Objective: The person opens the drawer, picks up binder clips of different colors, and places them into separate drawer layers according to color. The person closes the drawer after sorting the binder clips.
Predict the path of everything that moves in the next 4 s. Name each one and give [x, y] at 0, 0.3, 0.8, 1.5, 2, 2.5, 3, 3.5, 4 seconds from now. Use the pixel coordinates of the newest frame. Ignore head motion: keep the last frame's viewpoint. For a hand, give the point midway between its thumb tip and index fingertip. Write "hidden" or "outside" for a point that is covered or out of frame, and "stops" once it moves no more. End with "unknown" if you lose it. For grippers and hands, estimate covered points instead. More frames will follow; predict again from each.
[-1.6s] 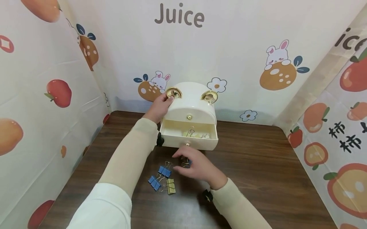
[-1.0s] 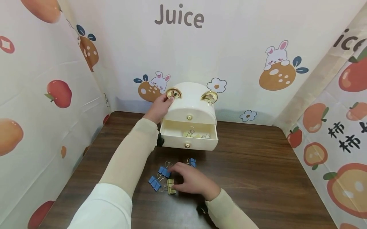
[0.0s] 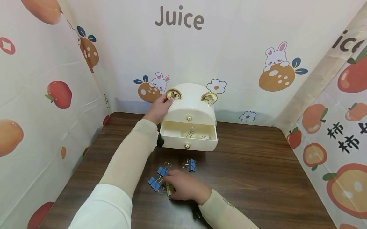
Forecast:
yellow binder clip: [170, 188] [169, 189] [169, 190] [172, 175] [174, 160] [174, 152] [178, 128] [176, 130] hidden
right hand: [165, 193] [165, 193] [165, 194] [169, 179] [170, 164] [171, 154] [174, 132] stops

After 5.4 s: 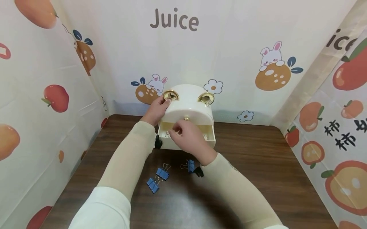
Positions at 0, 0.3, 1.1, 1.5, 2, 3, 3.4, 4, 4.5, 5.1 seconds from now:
white rectangular middle drawer with gold knob: [185, 142] [185, 142] [185, 142] [185, 142] [185, 143] [186, 139] [187, 136] [186, 132] stops
right hand: [170, 131] [177, 133] [185, 155] [184, 152] [183, 148] [183, 143] [183, 139] [183, 133] stops

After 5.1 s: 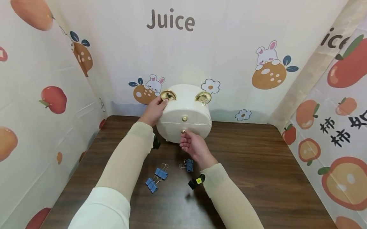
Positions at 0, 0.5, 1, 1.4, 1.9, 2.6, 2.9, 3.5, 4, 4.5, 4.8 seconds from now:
white arched top drawer with gold knob: [185, 118] [185, 118] [185, 118] [184, 118] [184, 117] [184, 120] [183, 124] [183, 127] [184, 125] [184, 119] [184, 117]
right hand: [183, 133] [185, 124] [182, 121] [182, 119] [182, 119] [182, 122] [182, 126] [182, 130] [182, 127] [182, 121] [182, 120]

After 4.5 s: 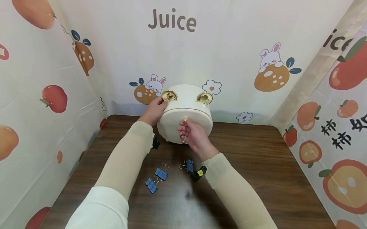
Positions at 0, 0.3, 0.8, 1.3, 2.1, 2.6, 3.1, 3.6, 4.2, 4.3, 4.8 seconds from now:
right hand: [183, 121] [183, 120] [185, 127] [186, 139] [183, 144] [180, 144] [181, 144] [181, 144] stops

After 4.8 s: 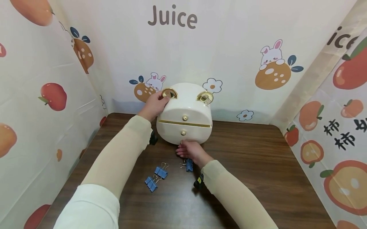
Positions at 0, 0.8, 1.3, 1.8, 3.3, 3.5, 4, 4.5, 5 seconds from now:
right hand: [180, 145] [180, 147] [179, 151] [179, 152] [179, 142] [180, 140] [178, 134] [181, 135] [186, 145]

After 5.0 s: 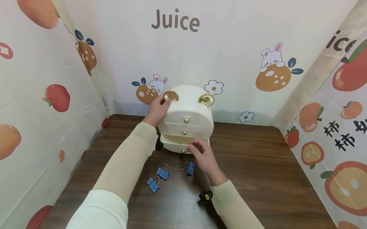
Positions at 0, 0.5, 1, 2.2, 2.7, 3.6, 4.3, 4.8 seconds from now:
blue binder clip: [191, 169] [191, 169] [190, 169] [187, 169] [187, 166] [194, 143] [197, 142] [196, 141]
right hand: [189, 146] [186, 161] [186, 165] [185, 170] [186, 167] [192, 145] stops

